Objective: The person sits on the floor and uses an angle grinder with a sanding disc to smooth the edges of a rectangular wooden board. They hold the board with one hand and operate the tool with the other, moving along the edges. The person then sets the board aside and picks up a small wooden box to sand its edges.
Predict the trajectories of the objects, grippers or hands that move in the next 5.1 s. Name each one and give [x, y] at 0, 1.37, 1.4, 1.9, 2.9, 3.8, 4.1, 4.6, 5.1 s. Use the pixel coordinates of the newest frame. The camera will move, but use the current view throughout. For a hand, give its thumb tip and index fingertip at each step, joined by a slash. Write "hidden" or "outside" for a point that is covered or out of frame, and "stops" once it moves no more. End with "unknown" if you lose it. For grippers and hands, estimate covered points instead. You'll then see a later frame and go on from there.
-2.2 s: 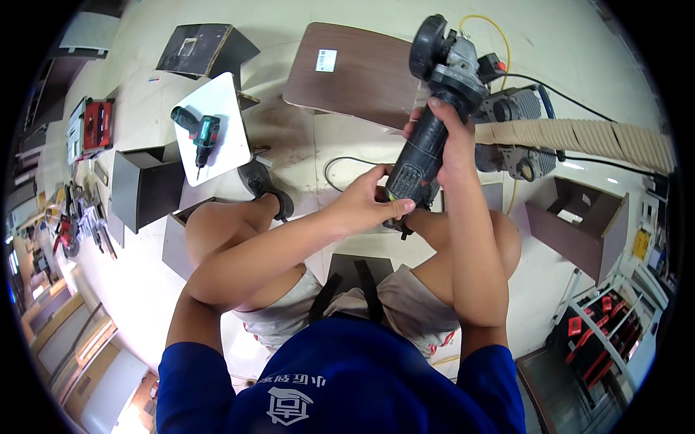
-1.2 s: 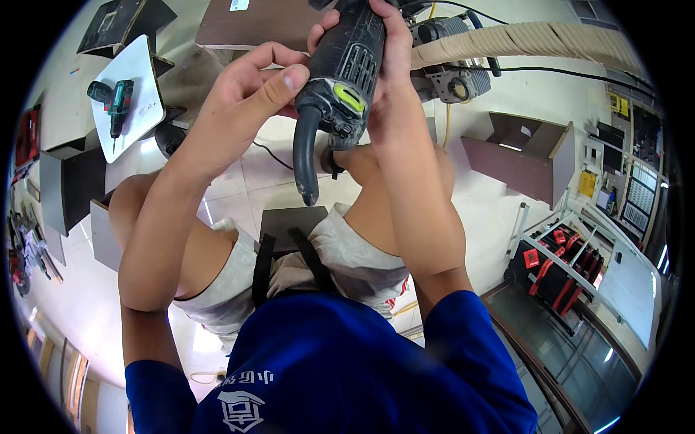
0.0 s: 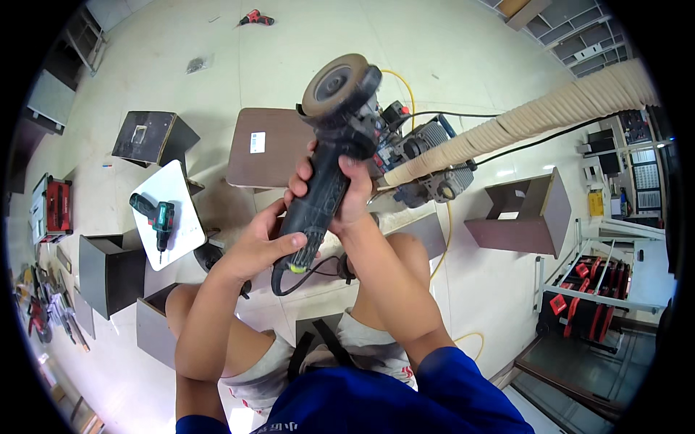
black angle grinder: [329, 168] [318, 181] [320, 181] [309, 183] [321, 178] [318, 178] [319, 178] [336, 174] [334, 172]
left hand: [307, 236]/[305, 205] [322, 246]/[317, 213] [322, 246]/[318, 214] [324, 249]/[322, 217] [329, 244]/[328, 219] [328, 245]/[326, 216] [329, 244]/[326, 214] [332, 246]/[326, 207] [329, 247]/[323, 205]
right hand: [349, 157]/[311, 146] [292, 223]/[301, 176] [292, 223]/[302, 177] [292, 226]/[301, 175] [303, 222]/[307, 181] [303, 220]/[306, 180] [303, 222]/[305, 182] [319, 209]/[321, 175] [318, 207]/[316, 177]

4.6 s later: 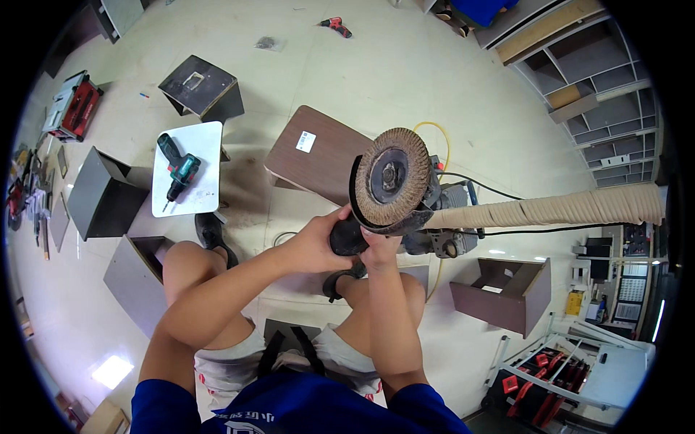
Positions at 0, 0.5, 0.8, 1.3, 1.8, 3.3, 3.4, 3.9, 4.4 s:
black angle grinder: [380, 201] [381, 198] [387, 199] [359, 200] [353, 197] [446, 196] [454, 191] [455, 188] [446, 186]
brown-topped wooden box with white label: [317, 154] [317, 154] [317, 154] [317, 154] [317, 154] [317, 154] [317, 154] [322, 157] [279, 180]
left hand: [353, 260]/[359, 226] [352, 260]/[358, 222] [352, 259]/[357, 209] [326, 249]/[335, 165] [318, 238]/[324, 160] [293, 225]/[291, 219] [310, 230]/[305, 234] [329, 196]/[330, 202] [248, 224]/[248, 227]
right hand: [356, 224]/[366, 196] [359, 223]/[363, 196] [361, 223]/[368, 196] [333, 224]/[359, 175] [325, 220]/[350, 173] [438, 188]/[447, 183] [443, 189]/[463, 187] [446, 191]/[457, 191] [437, 189]/[451, 190]

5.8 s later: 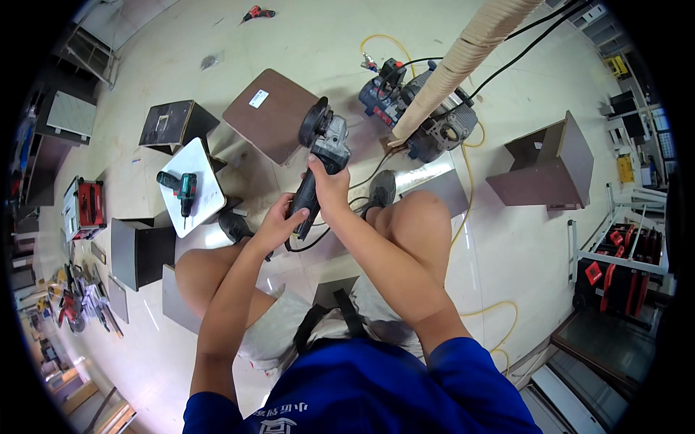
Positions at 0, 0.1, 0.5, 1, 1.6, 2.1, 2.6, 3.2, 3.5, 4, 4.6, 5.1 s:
black angle grinder: [317, 165] [319, 170] [328, 182] [341, 154] [293, 121] [309, 96] [336, 101] [290, 118] [235, 121] [232, 105] [210, 189] [222, 163]
left hand: [307, 208]/[305, 198] [314, 213]/[308, 202] [332, 218]/[321, 208] [349, 198]/[334, 167] [280, 159]/[291, 149] [246, 196]/[251, 203] [228, 199]/[233, 199] [199, 251]/[195, 242] [208, 333]/[195, 328] [230, 306]/[222, 301] [243, 338]/[253, 323] [198, 318]/[196, 300]
right hand: [312, 155]/[315, 158] [315, 161]/[318, 165] [326, 166]/[326, 170] [347, 150]/[335, 156] [302, 99]/[289, 108] [316, 65]/[310, 70] [340, 75]/[335, 79] [286, 86]/[279, 100] [214, 96]/[221, 113] [203, 72]/[217, 77] [203, 158]/[206, 167] [211, 155]/[225, 141]

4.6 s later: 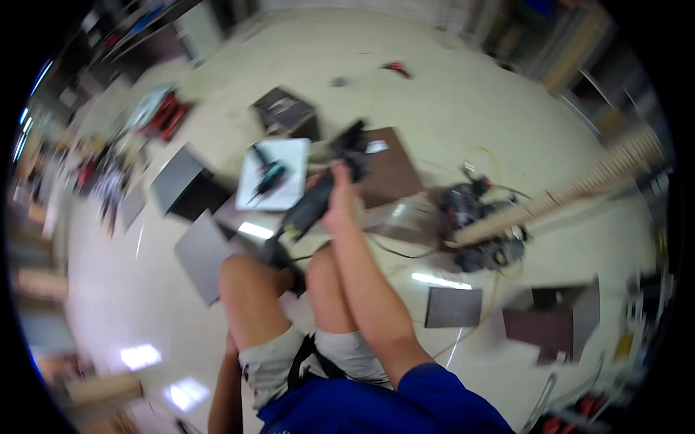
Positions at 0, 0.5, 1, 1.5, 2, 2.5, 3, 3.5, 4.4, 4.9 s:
black angle grinder: [324, 190] [353, 180] [341, 202] [254, 215] [261, 204] [268, 191] [265, 180] [270, 178] [210, 109] [310, 120]
open brown wooden cabinet box: [554, 318] [554, 318] [554, 318] [554, 318] [557, 322] [540, 340] [496, 396] [493, 397] [522, 398] [579, 344]
left hand: [248, 317]/[263, 312] [233, 275]/[238, 260] [333, 241]/[325, 199] [261, 195]/[253, 177] [329, 199]/[317, 181] [290, 206]/[287, 185] [277, 198]/[285, 177] [280, 181]/[289, 165] [236, 96]/[223, 67] [345, 166]/[338, 145]
right hand: [336, 165]/[332, 172] [355, 170]/[362, 167] [330, 235]/[362, 202] [553, 340]/[556, 343] [569, 353]/[565, 356] [537, 364]/[532, 366] [475, 413]/[474, 411] [488, 426]/[485, 421] [564, 427]/[565, 420] [633, 363]/[631, 353]

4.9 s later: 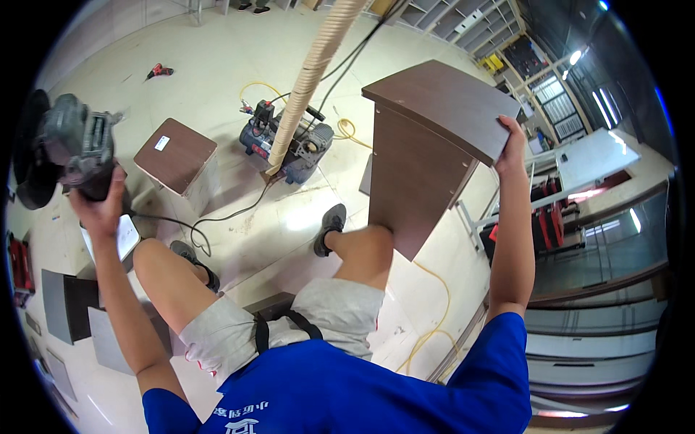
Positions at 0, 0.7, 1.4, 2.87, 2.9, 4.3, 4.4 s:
black angle grinder: [78, 157] [143, 172] [147, 174] [175, 170] [177, 171] [176, 225] [175, 227]
open brown wooden cabinet box: [434, 146] [353, 180] [326, 235] [291, 201] [292, 201] [335, 200] [335, 197]
left hand: [117, 169]/[105, 160] [175, 187]/[160, 181] [176, 195]/[159, 185] [167, 163]/[172, 162] [167, 160]/[174, 163] [134, 168]/[152, 164] [131, 172]/[148, 168]
right hand: [502, 116]/[492, 113] [415, 183]/[406, 182] [368, 261]/[352, 250] [303, 195]/[312, 197] [304, 195]/[313, 197] [351, 134]/[361, 142] [350, 133]/[360, 142]

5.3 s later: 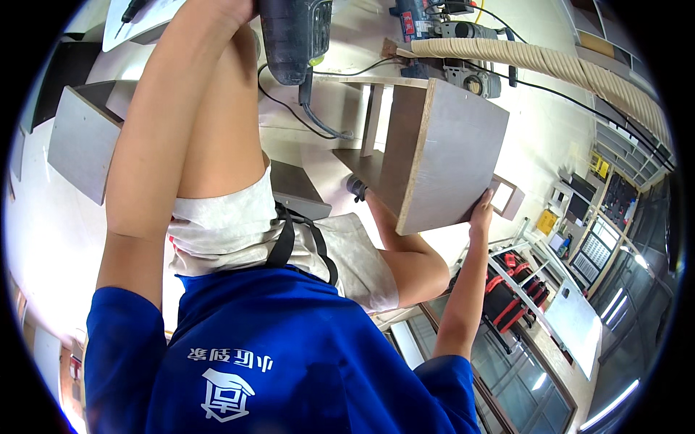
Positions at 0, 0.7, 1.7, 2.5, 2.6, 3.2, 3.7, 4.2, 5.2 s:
black angle grinder: [293, 33] [295, 14] outside [359, 9] [366, 17] [356, 13] [350, 13] [332, 12] [359, 98]
open brown wooden cabinet box: [429, 152] [411, 149] [425, 155] [417, 181] [410, 186] [406, 192] [441, 210] [441, 210] [421, 176]
right hand: [490, 188]/[476, 197] [407, 58]/[415, 73] [488, 104]/[488, 95] [481, 169]/[475, 173] [476, 178]/[471, 182] [465, 174]/[468, 176] [317, 126]/[327, 98] [316, 122]/[321, 98] [459, 169]/[460, 168]

